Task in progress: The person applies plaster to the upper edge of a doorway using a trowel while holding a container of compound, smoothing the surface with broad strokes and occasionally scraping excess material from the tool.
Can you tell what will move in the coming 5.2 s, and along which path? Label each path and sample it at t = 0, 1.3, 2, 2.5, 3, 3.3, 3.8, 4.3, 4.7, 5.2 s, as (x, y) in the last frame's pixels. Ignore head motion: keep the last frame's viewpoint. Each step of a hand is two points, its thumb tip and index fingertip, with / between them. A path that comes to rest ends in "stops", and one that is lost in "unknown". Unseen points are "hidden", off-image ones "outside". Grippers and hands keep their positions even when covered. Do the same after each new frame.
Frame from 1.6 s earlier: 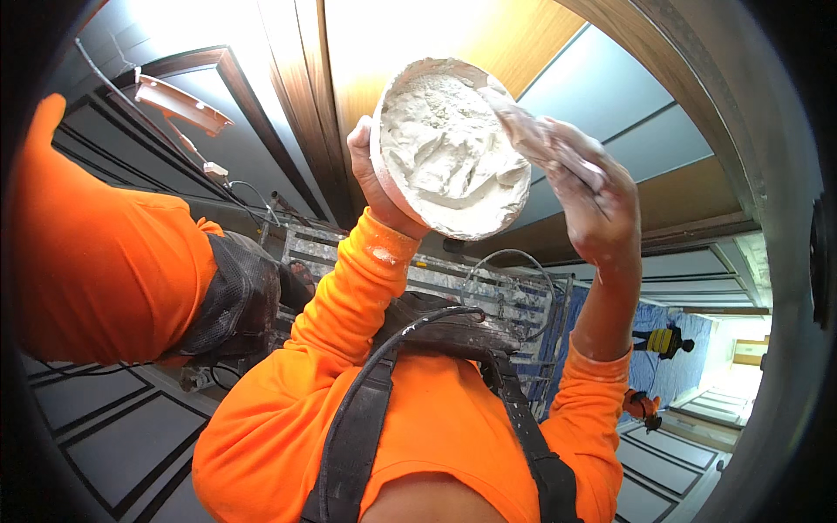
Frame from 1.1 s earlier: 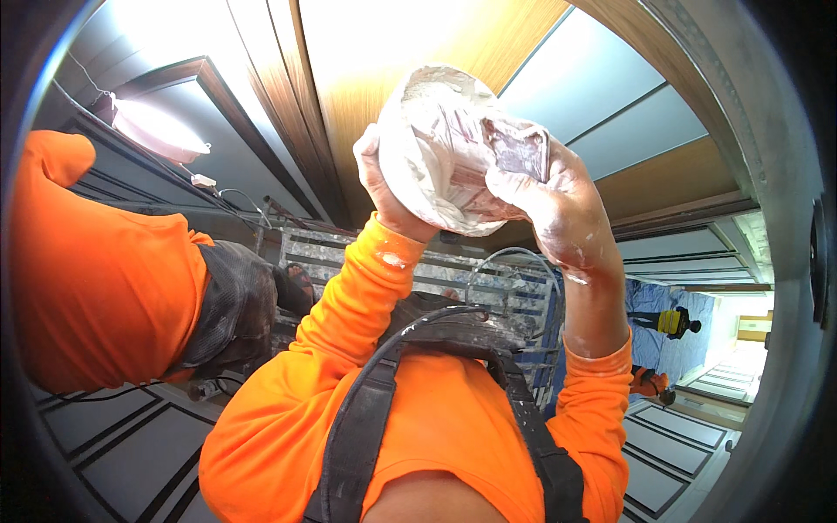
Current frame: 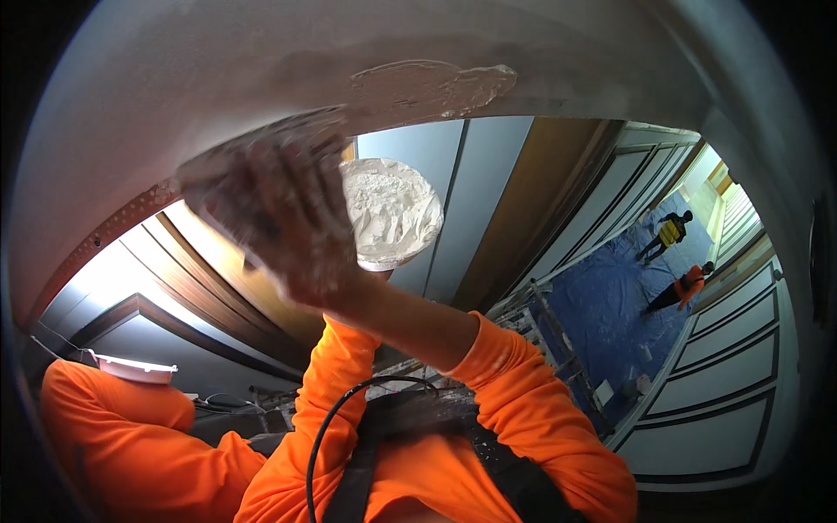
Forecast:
round white plaster bowl: (387, 214) (304, 281) (283, 301) (260, 318) (260, 324) (257, 325) (250, 342) (257, 341) (254, 340) (249, 345)
flat plastering scraper: (262, 177) (436, 163) (382, 165) (150, 307) (392, 223) (417, 273) (352, 238) (162, 357) (331, 261) (560, 243)
left hand: (293, 212)/(318, 161) (258, 293)/(288, 251) (245, 311)/(278, 272) (204, 350)/(221, 308) (223, 336)/(249, 298) (235, 326)/(255, 300) (218, 354)/(245, 320) (222, 370)/(221, 327) (242, 356)/(247, 315) (218, 363)/(241, 322)
right hand: (264, 230)/(232, 178) (427, 212)/(421, 164) (361, 214)/(397, 153) (156, 352)/(128, 308) (363, 237)/(358, 214) (393, 296)/(416, 263) (340, 270)/(351, 226) (182, 389)/(149, 364) (319, 282)/(297, 279) (524, 246)/(551, 215)

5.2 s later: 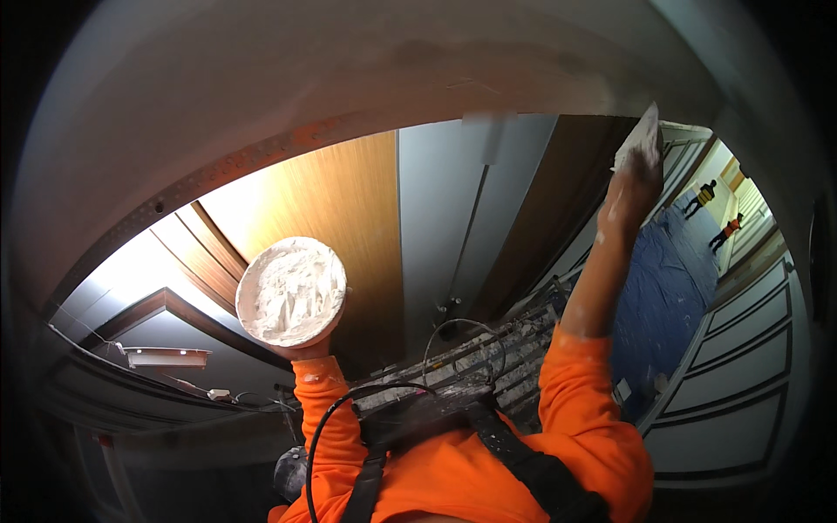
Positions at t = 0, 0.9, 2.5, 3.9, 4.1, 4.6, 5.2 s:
round white plaster bowl: (292, 292) (250, 313) (350, 300) (488, 200) (502, 195) (499, 214) (472, 218)
flat plastering scraper: (640, 141) (227, 244) (378, 310) (537, 162) (615, 133) (521, 128) (490, 146)
left hand: (248, 314)/(284, 263) (234, 320)/(256, 272) (304, 317)/(324, 276) (462, 182)/(482, 169) (462, 183)/(487, 170) (437, 194)/(461, 176) (410, 211)/(435, 192)
right hand: (611, 143)/(626, 121) (262, 283)/(249, 214) (389, 301)/(361, 301) (514, 196)/(541, 155) (599, 152)/(598, 145) (483, 161)/(519, 114) (458, 169)/(484, 126)

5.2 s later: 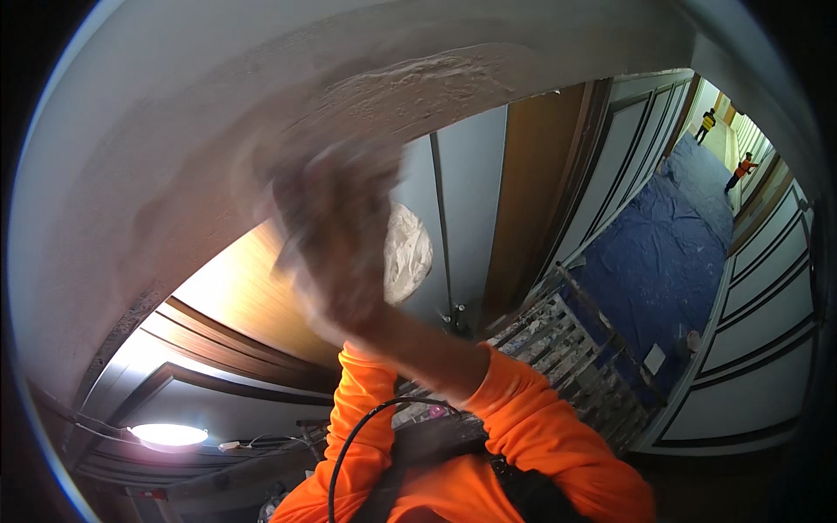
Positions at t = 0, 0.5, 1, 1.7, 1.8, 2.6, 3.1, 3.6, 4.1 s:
round white plaster bowl: (404, 254) (367, 262) (345, 284) (316, 314) (319, 306) (237, 320) (242, 336) (264, 341) (293, 294)
flat plastering scraper: (333, 190) (519, 82) (312, 173) (221, 280) (202, 326) (191, 268) (175, 276) (152, 318) (274, 183)
right hand: (308, 236)/(291, 175) (510, 124)/(530, 72) (302, 237)/(281, 162) (224, 329)/(183, 304) (220, 369)/(184, 343) (220, 322)/(172, 258) (204, 327)/(153, 310) (192, 363)/(158, 365) (321, 246)/(289, 244)

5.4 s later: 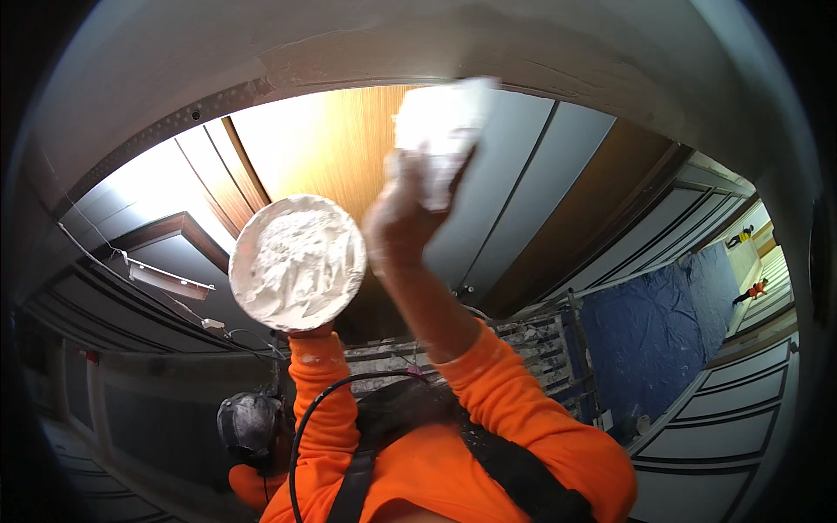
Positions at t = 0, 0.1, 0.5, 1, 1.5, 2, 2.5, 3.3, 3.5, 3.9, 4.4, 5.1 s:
round white plaster bowl: (298, 263) (272, 272) (312, 266) (364, 253) (385, 244) (382, 247) (395, 244) (424, 232) (475, 203) (514, 202) (484, 190) (473, 197)
flat plastering scraper: (441, 133) (334, 168) (357, 233) (396, 281) (403, 261) (410, 242) (422, 237) (542, 206) (595, 191) (540, 111) (628, 103) (481, 95)
left hand: (250, 281)/(270, 240) (235, 292)/(252, 250) (251, 295)/(276, 237) (307, 280)/(336, 221) (320, 259)/(351, 213) (317, 256)/(357, 212) (326, 250)/(368, 209) (366, 224)/(415, 193) (426, 182)/(463, 167) (443, 173)/(481, 157) (440, 170)/(477, 155) (372, 185)/(411, 161)
right hand: (411, 158)/(453, 125) (321, 173)/(324, 120) (392, 234)/(342, 224) (414, 278)/(408, 275) (423, 299)/(405, 284) (433, 246)/(432, 242) (446, 227)/(431, 227) (564, 218)/(554, 179) (602, 211)/(609, 178) (492, 136)/(547, 92) (609, 123)/(639, 97) (449, 160)/(483, 86)

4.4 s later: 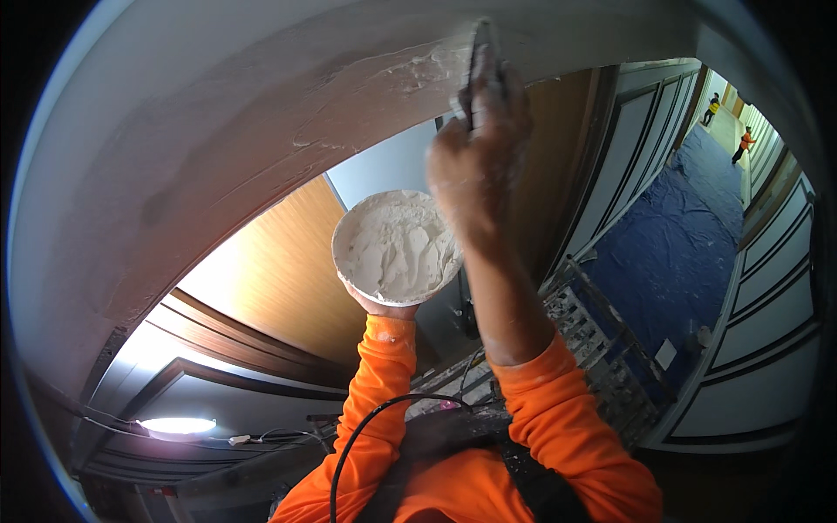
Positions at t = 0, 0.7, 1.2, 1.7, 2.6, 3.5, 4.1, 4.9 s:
round white plaster bowl: (396, 248) (389, 260) (347, 270) (328, 281) (356, 289) (337, 329) (336, 349) (314, 357)
flat plastering scraper: (479, 72) (251, 231) (370, 114) (351, 267) (480, 250) (428, 305) (333, 308) (340, 320)
left hand: (341, 254)/(373, 215) (286, 300)/(315, 254) (302, 278)/(336, 234) (286, 295)/(311, 249) (297, 314)/(319, 270) (285, 375)/(303, 293) (288, 376)/(311, 318) (274, 393)/(293, 326)
right hand: (469, 114)/(490, 54) (273, 305)/(230, 237) (370, 194)/(369, 93) (378, 311)/(336, 273) (502, 270)/(493, 223) (470, 308)/(433, 293) (348, 289)/(330, 284) (368, 312)/(334, 325)

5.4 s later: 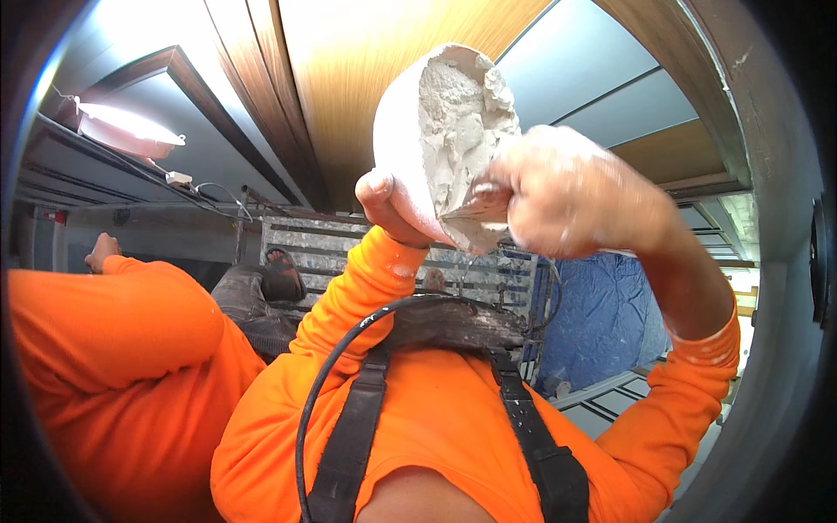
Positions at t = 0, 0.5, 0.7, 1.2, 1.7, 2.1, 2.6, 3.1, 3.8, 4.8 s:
round white plaster bowl: (446, 146) (479, 145) (489, 141) (474, 141) (472, 142) (442, 141) (486, 133) (520, 124) (570, 124) (480, 113)
flat plastering scraper: (481, 207) (648, 193) (723, 231) (768, 221) (774, 143) (770, 219) (745, 201) (775, 217) (737, 236) (737, 176)
left hand: (369, 173)/(448, 89) (389, 127)/(459, 91) (421, 110)/(478, 90) (408, 119)/(466, 98) (411, 117)/(458, 93) (374, 129)/(436, 98) (441, 112)/(494, 103) (484, 88)/(524, 93) (558, 111)/(575, 95) (434, 104)/(499, 85)
right hand: (533, 203)/(507, 196) (672, 220)/(677, 180) (715, 238)/(742, 228) (739, 217)/(781, 219) (737, 139)/(790, 149) (748, 226)/(777, 218) (726, 208)/(757, 207) (767, 223)/(779, 211) (736, 233)/(741, 228) (711, 181)/(745, 180)

